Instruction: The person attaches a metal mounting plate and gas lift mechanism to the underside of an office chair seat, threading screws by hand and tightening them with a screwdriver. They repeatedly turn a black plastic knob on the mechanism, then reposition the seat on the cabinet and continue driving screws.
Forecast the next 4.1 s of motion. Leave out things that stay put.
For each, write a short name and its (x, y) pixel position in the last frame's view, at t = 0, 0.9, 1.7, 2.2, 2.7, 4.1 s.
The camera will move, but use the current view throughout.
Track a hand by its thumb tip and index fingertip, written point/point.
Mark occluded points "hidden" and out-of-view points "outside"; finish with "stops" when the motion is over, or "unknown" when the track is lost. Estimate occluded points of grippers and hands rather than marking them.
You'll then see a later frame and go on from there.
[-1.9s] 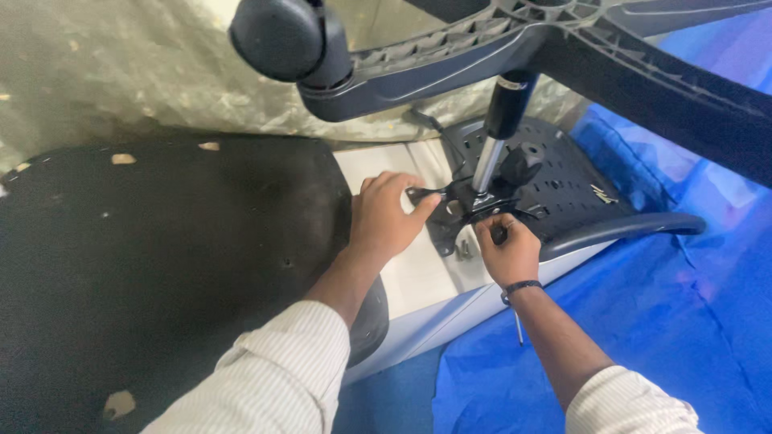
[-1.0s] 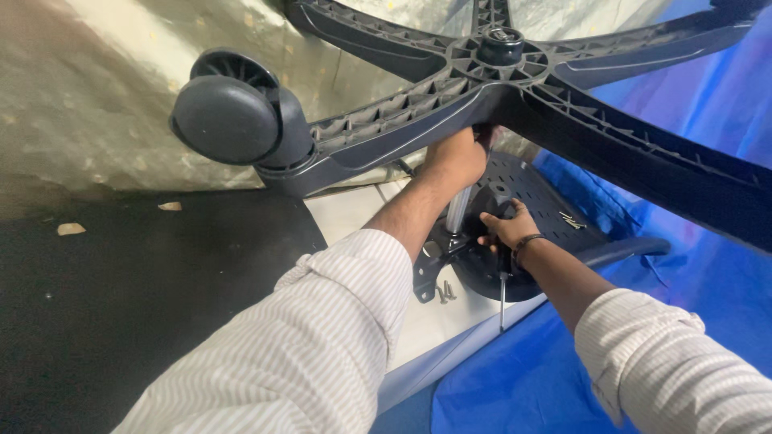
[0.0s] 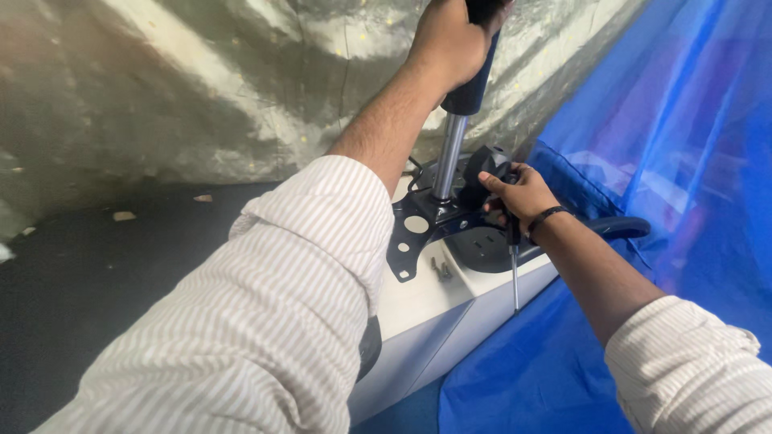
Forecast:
chair base with gas lift and mounting plate: (461, 106) (304, 163) (286, 186) (252, 174) (266, 179) (274, 194)
black chair seat: (151, 277) (151, 277) (151, 277) (299, 281) (295, 289) (305, 303)
black-handled screwdriver: (513, 239) (382, 293) (393, 287) (463, 297) (469, 318) (391, 282)
left hand: (511, 3)/(491, 6) (339, 62)/(316, 58) (271, 102)/(260, 105) (222, 219)/(162, 212) (187, 368)/(102, 395) (283, 301)/(273, 301)
right hand: (481, 175)/(499, 171) (350, 232)/(376, 220) (342, 243)/(365, 228) (409, 263)/(422, 277) (417, 278)/(430, 297) (377, 302)/(386, 282)

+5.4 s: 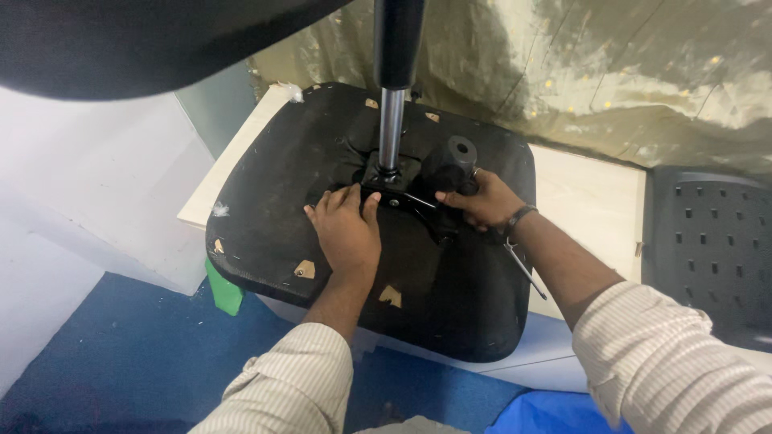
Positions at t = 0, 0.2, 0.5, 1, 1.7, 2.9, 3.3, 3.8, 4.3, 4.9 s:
black-handled screwdriver: (504, 241) (508, 244) (506, 249) (503, 249) (492, 232) (483, 238) (479, 236) stops
left hand: (377, 196)/(356, 187) (372, 196)/(356, 186) (395, 205)/(353, 176) (402, 201)/(360, 169) (407, 210)/(359, 168) (420, 209)/(361, 171) stops
right hand: (438, 198)/(452, 193) (438, 197)/(452, 187) (438, 196)/(452, 191) (440, 195)/(452, 183) (460, 259)/(482, 213) (454, 250)/(467, 218) stops

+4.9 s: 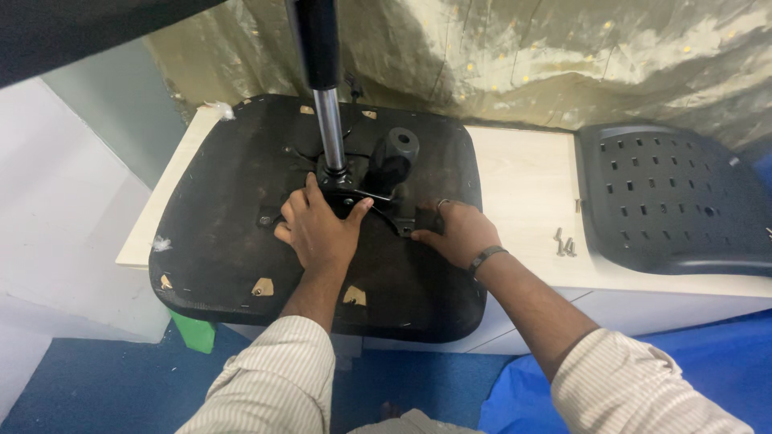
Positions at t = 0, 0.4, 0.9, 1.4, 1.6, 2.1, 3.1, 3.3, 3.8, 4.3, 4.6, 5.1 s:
black-handled screwdriver: (432, 222) (495, 261) (536, 219) (513, 216) (492, 208) (404, 205) (397, 203) (402, 205) (449, 161) (452, 168) stops
metal screw: hidden hidden hidden (569, 258) (558, 251) (481, 223) (406, 233) stops
left hand: (371, 205)/(308, 179) (459, 226)/(428, 188) (542, 226)/(533, 234) (520, 222)/(510, 235) (507, 215)/(493, 237) (408, 210)/(411, 232) (398, 222)/(402, 228) (399, 230)/(410, 224) (406, 222)/(405, 196) (411, 241)/(413, 215) (410, 237)/(411, 215) (408, 234)/(410, 216)
right hand: (415, 235)/(425, 206) (466, 185)/(471, 207) (597, 207)/(570, 209) (563, 264)/(562, 258) (557, 256)/(550, 244) (490, 214)/(488, 213) (414, 239)/(417, 222) (420, 214)/(416, 213) (463, 136)/(473, 113) (463, 154)/(489, 104) stops

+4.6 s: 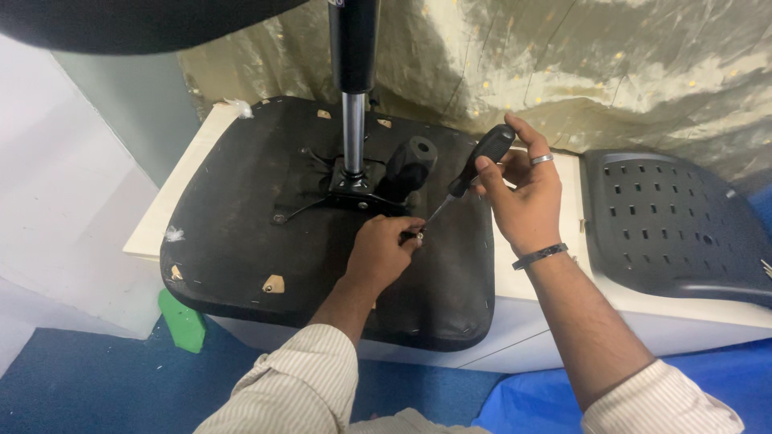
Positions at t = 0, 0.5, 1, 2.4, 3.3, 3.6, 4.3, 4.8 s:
black-handled screwdriver: (467, 177) (464, 179) (460, 180) (447, 181) (454, 173) (460, 173) (445, 179) (453, 175)
left hand: (420, 242)/(422, 221) (418, 239)/(420, 221) (415, 240)/(421, 224) (451, 208)/(447, 179) (448, 206)/(443, 171) (453, 214)/(442, 176) (455, 210)/(447, 175) (459, 203)/(443, 160)
right hand: (478, 166)/(506, 119) (477, 167)/(505, 119) (470, 175)/(489, 126) (466, 164)/(462, 137) (447, 174)/(465, 149) (442, 177)/(455, 149) (451, 170)/(448, 144) (439, 184)/(452, 144)

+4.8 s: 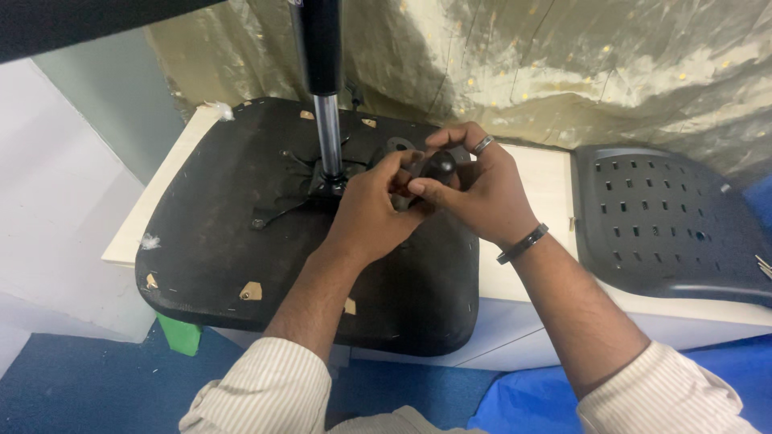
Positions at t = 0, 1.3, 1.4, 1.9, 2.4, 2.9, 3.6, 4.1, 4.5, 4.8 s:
black-handled screwdriver: (433, 175) (450, 188) (443, 185) (433, 187) (423, 183) (415, 188) (428, 194) (420, 185) (414, 183) (427, 171)
left hand: (440, 203)/(423, 159) (444, 213)/(436, 172) (445, 213)/(438, 178) (439, 216)/(423, 175) (421, 213)/(409, 160) (427, 216)/(417, 183) (428, 221)/(423, 167) (421, 214)/(417, 165) (418, 215)/(411, 167) (430, 203)/(418, 152)
right hand: (418, 184)/(431, 143) (438, 197)/(442, 158) (449, 192)/(438, 150) (426, 202)/(429, 164) (416, 203)/(417, 151) (410, 200)/(418, 158) (420, 206)/(434, 167) (421, 199)/(417, 154) (407, 194)/(411, 155) (419, 180)/(419, 151)

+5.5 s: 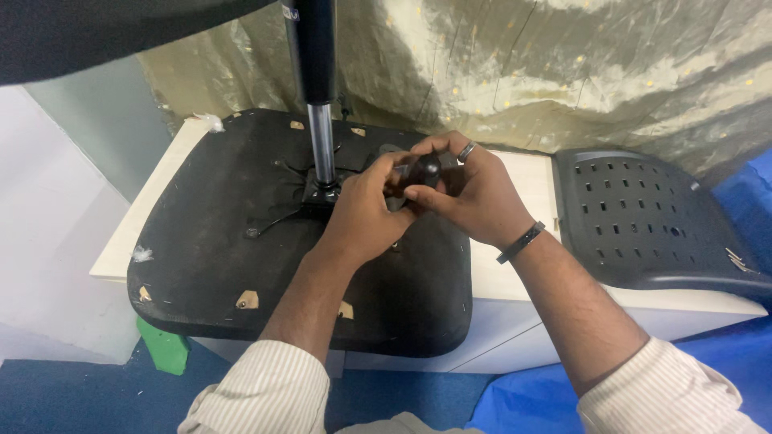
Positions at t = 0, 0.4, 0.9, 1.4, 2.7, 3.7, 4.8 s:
black-handled screwdriver: (421, 178) (420, 174) (422, 186) (414, 197) (412, 202) (389, 186) (403, 198)
left hand: (423, 206)/(412, 168) (421, 205)/(420, 174) (414, 227)/(409, 208) (398, 246)/(392, 235) (395, 245)/(388, 243) (395, 241)/(393, 241) (422, 234)/(400, 229)
right hand: (415, 193)/(418, 154) (418, 191)/(410, 145) (415, 184)/(420, 162) (408, 215)/(410, 169) (413, 213)/(413, 175) (382, 206)/(395, 158) (384, 183)/(439, 192)

